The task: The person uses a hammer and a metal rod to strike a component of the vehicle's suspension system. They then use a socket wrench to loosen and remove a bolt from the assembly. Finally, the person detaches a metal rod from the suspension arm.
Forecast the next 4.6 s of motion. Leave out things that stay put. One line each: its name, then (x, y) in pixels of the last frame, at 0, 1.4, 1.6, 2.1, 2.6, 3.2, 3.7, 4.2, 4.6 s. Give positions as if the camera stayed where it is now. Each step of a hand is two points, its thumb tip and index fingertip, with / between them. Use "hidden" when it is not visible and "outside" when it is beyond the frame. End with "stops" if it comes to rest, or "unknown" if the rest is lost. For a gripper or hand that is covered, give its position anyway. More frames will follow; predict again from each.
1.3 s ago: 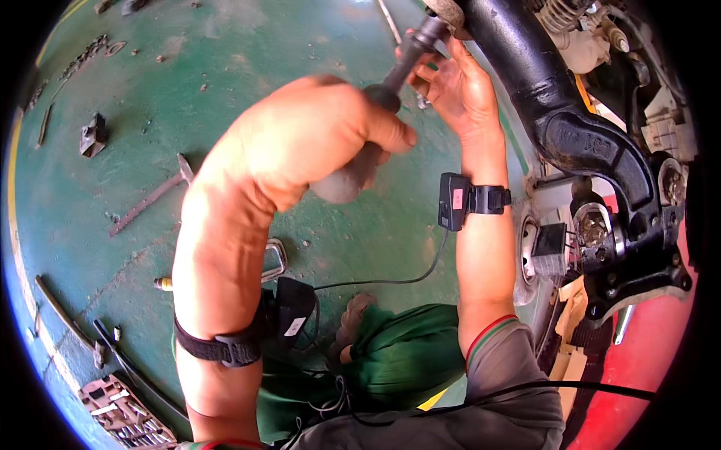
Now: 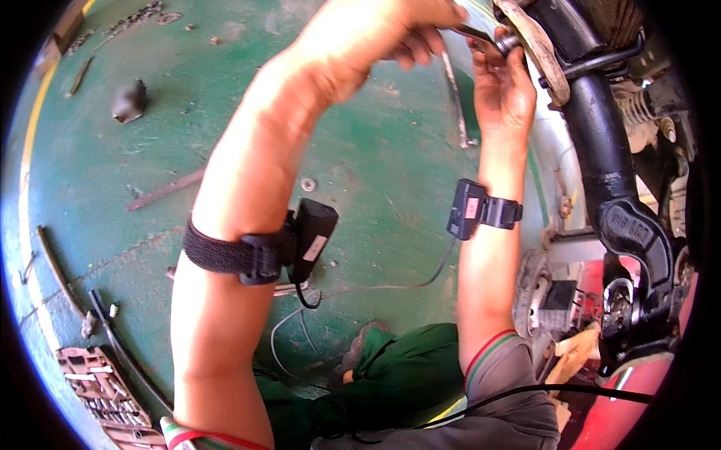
ratchet socket wrench with black handle: (451, 25) (484, 123) (451, 76) (467, 82) (471, 93) (417, 34) (395, 27) (393, 18) (409, 34)
left hand: (471, 26)/(461, 38) (509, 149)/(510, 103) (498, 83)/(480, 68) (473, 49)/(449, 39) (481, 63)/(458, 50) (402, 4)/(410, 14) outside/(390, 6) outside outside/(405, 14)
right hand: (521, 50)/(509, 33) (519, 56)/(500, 32) (521, 56)/(496, 25) (534, 62)/(503, 26) (534, 57)/(501, 23) (542, 49)/(484, 2) (544, 55)/(493, 5) (531, 50)/(498, 8) (546, 54)/(519, 17)

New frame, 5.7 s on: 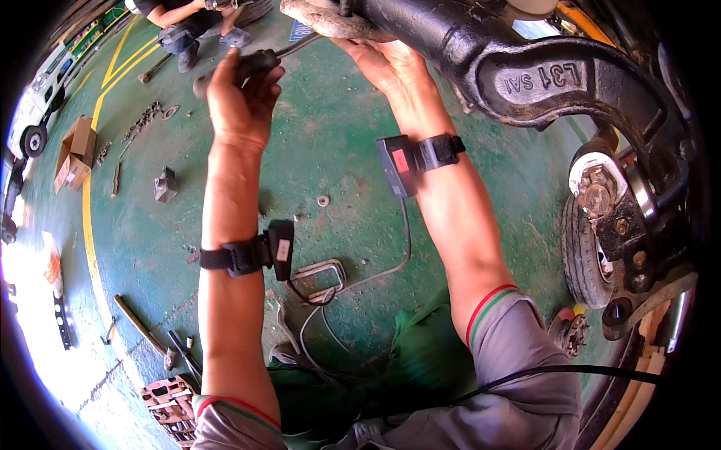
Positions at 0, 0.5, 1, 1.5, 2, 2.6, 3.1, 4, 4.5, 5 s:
ratchet socket wrench with black handle: (266, 60) (263, 65) (277, 68) (286, 67) (297, 76) (361, 108) (283, 59) (371, 108) (418, 136) (407, 135)
left hand: (241, 54)/(265, 55) (265, 53)/(274, 58) (288, 54)/(298, 63) (312, 58)/(311, 64) (322, 73)/(315, 76) (337, 198)/(338, 202) unknown
right hand: (373, 15)/(358, 3) (378, 12)/(358, 1) (396, 3)/outside (377, 4)/outside (390, 4)/outside outside outside outside outside outside

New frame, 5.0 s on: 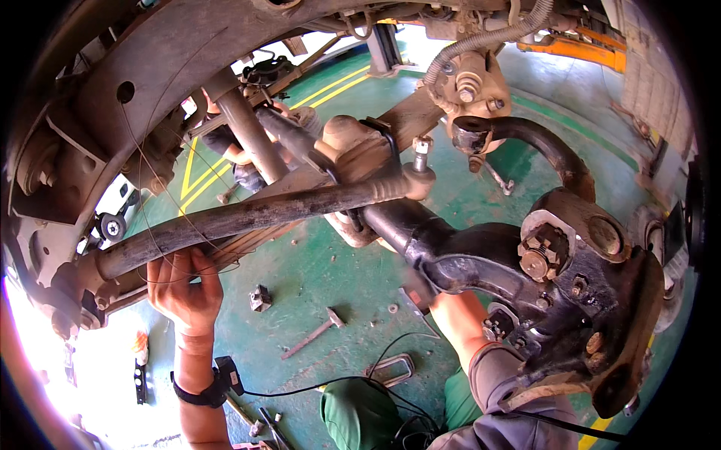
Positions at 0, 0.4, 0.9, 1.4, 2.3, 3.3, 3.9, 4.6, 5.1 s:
ratchet socket wrench with black handle: (412, 281) (320, 250) (343, 269) (380, 269) (374, 271) (320, 251) (310, 238) (343, 270) (310, 236)
right hand: (376, 173)/(340, 192) (376, 174)/(341, 192) (376, 177)/(342, 194) (374, 176)/(338, 194) (374, 173)/(338, 189) (373, 174)/(338, 190) (348, 191)/(345, 193) (363, 182)/(340, 197) (359, 181)/(342, 216)

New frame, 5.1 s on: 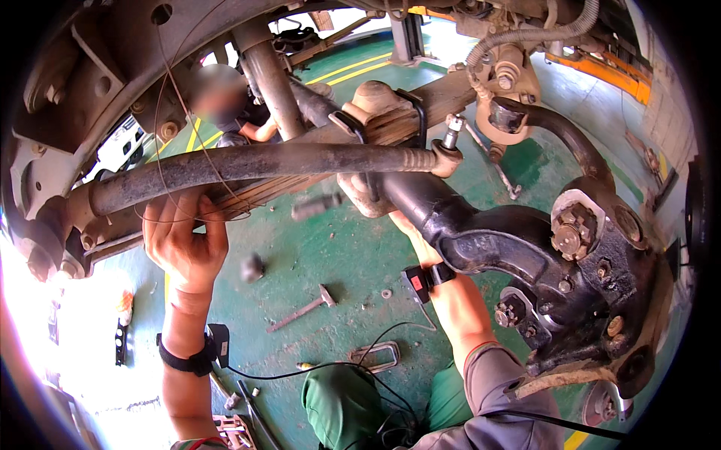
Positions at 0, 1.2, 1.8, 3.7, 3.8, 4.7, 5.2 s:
ratchet socket wrench with black handle: (323, 204) (361, 248) (331, 228) (331, 231) (327, 218) (399, 252) (434, 260)
right hand: (383, 154)/(359, 187) (372, 150)/(358, 179) (397, 155)/(351, 171) (388, 164)/(357, 166) (390, 162)/(358, 165) (386, 157)/(354, 167) (384, 153)/(353, 166)

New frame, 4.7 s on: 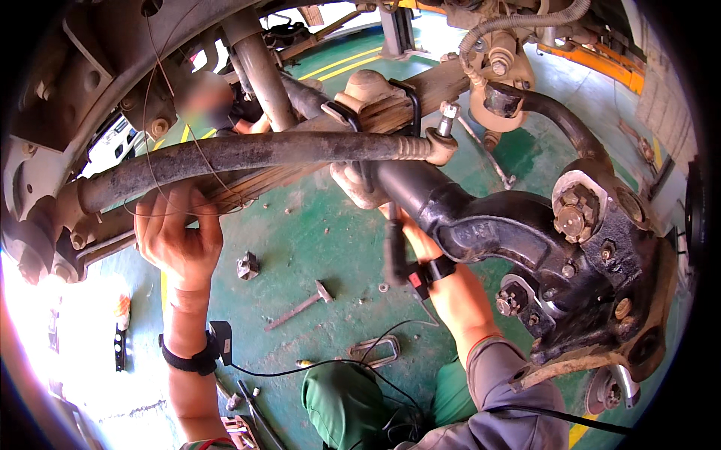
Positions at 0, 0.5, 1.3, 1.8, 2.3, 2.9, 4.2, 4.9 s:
ratchet socket wrench with black handle: (394, 242) (430, 248) (333, 230) (375, 231) (307, 200) (362, 241) (426, 226) (356, 229)
left hand: (189, 194)/(191, 178) (189, 193)/(190, 180) (190, 190)/(190, 179) (197, 187)/(196, 194) (193, 194)/(192, 180) (372, 280)/(330, 237) (301, 252)/(308, 245) (328, 230)/(356, 225)
right hand: (378, 146)/(346, 156) (375, 142)/(345, 156) (368, 166)/(349, 157) (370, 196)/(365, 199) (320, 183)/(321, 186) (361, 215)/(354, 215) (371, 165)/(357, 155) (376, 155)/(356, 149)

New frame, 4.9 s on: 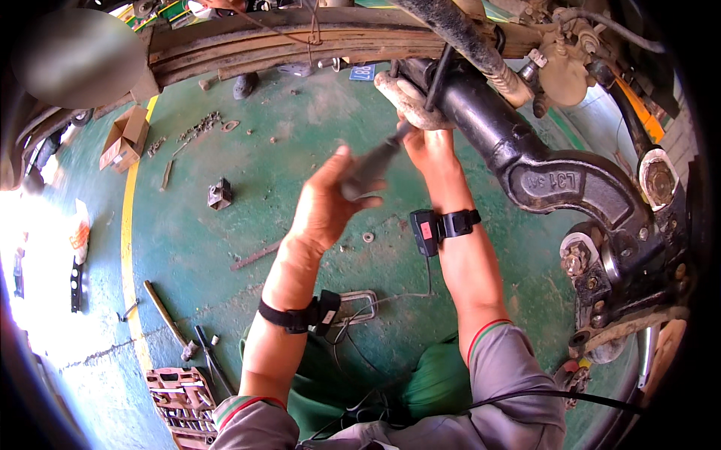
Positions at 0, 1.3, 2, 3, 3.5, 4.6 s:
ratchet socket wrench with black handle: (380, 157) (372, 131) (369, 133) (354, 115) (358, 115) (426, 175)
left hand: (352, 149)/(379, 154) (334, 132)/(367, 133) (310, 140)/(344, 139) (296, 165)/(301, 163) (293, 166)/(298, 165) (284, 167)/(289, 165)
right hand: (424, 83)/(399, 71) (439, 95)/(416, 80) (439, 87)/(410, 77) (433, 88)/(406, 77) (438, 97)/(410, 85) (437, 100)/(419, 96)

